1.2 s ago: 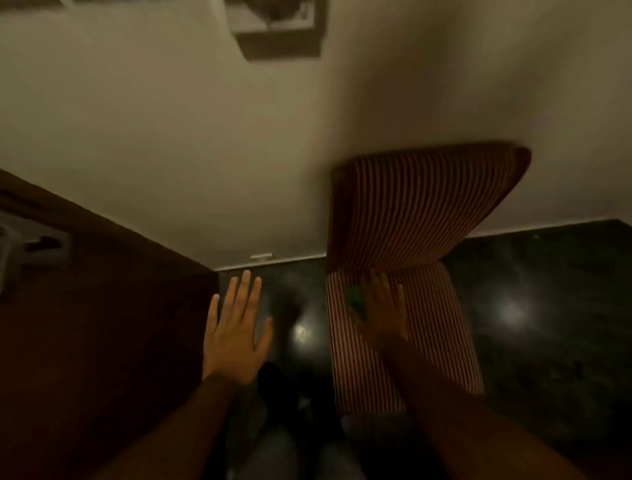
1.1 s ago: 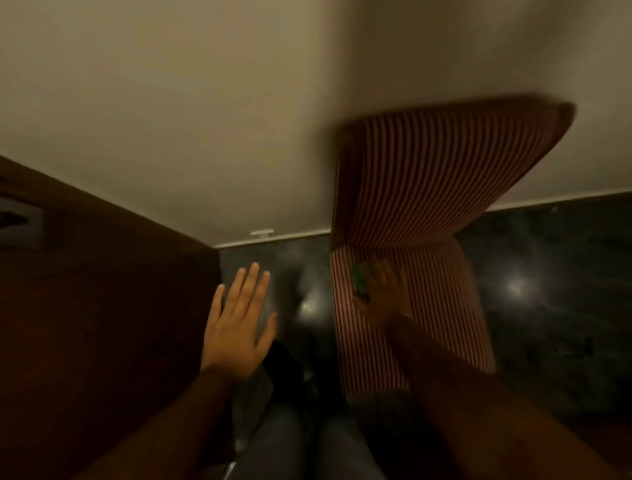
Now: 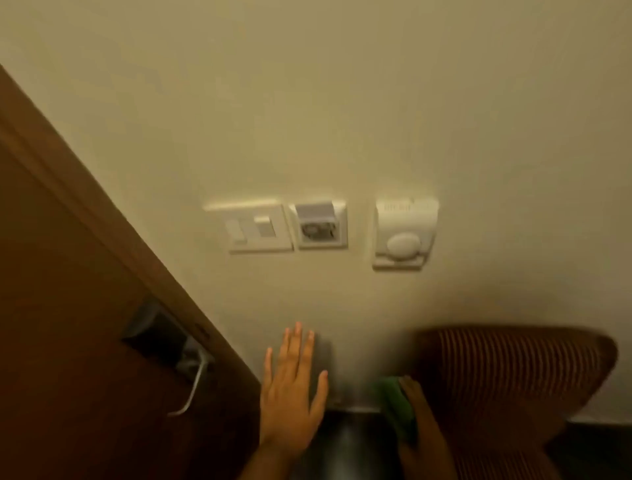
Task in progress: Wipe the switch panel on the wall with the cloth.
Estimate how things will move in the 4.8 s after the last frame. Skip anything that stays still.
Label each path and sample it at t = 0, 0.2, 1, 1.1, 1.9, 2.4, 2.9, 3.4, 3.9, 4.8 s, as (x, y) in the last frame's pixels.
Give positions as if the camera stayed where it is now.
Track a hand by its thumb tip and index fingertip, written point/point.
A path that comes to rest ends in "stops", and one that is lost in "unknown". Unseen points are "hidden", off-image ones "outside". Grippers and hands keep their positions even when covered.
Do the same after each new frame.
green cloth: (397, 407) (366, 342) (336, 255) (334, 253) (299, 257) (297, 255) (297, 257) (311, 251) (327, 246) (306, 244)
left hand: (320, 371)/(303, 325) (283, 262)/(250, 213) (248, 143)/(208, 86) (249, 143)/(208, 87) (246, 142)/(203, 87) (246, 139)/(210, 87) (245, 138)/(206, 87) (244, 137)/(209, 89) (243, 135)/(209, 92) (243, 138)/(206, 86)
right hand: (387, 414)/(393, 385) (344, 366)/(368, 311) (336, 269)/(342, 244) (327, 265)/(338, 241) (294, 263)/(300, 234) (294, 266)/(300, 231) (298, 263)/(305, 233) (310, 255)/(322, 229) (319, 249)/(342, 225) (303, 247)/(317, 222)

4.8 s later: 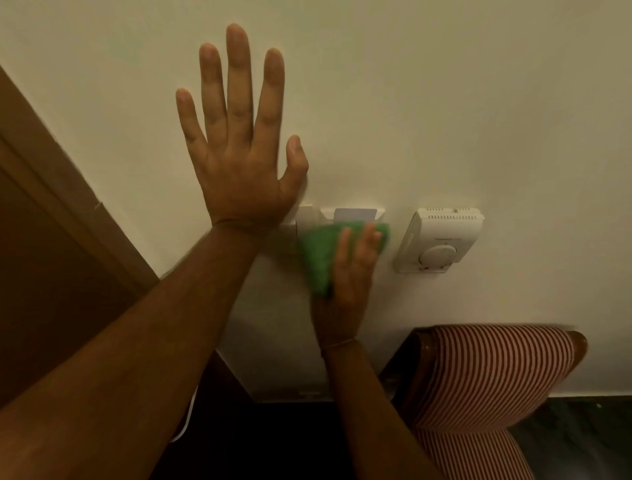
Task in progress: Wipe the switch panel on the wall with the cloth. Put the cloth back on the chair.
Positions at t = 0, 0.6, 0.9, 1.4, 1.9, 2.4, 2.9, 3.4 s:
green cloth: (337, 251) (360, 251) (317, 258) (317, 260) (314, 274) (373, 322) (454, 438) (444, 461)
left hand: (280, 127)/(246, 58) (282, 131)/(249, 59) (281, 132)/(248, 60) (280, 131)/(247, 56) (285, 130)/(251, 53) (303, 189)/(265, 119) (380, 439)/(366, 393) outside/(394, 444)
right hand: (329, 254)/(355, 229) (351, 254)/(387, 233) (304, 262)/(328, 232) (307, 265)/(329, 233) (303, 283)/(316, 249) (363, 344)/(386, 294) (455, 465)/(461, 417) (447, 479)/(441, 443)

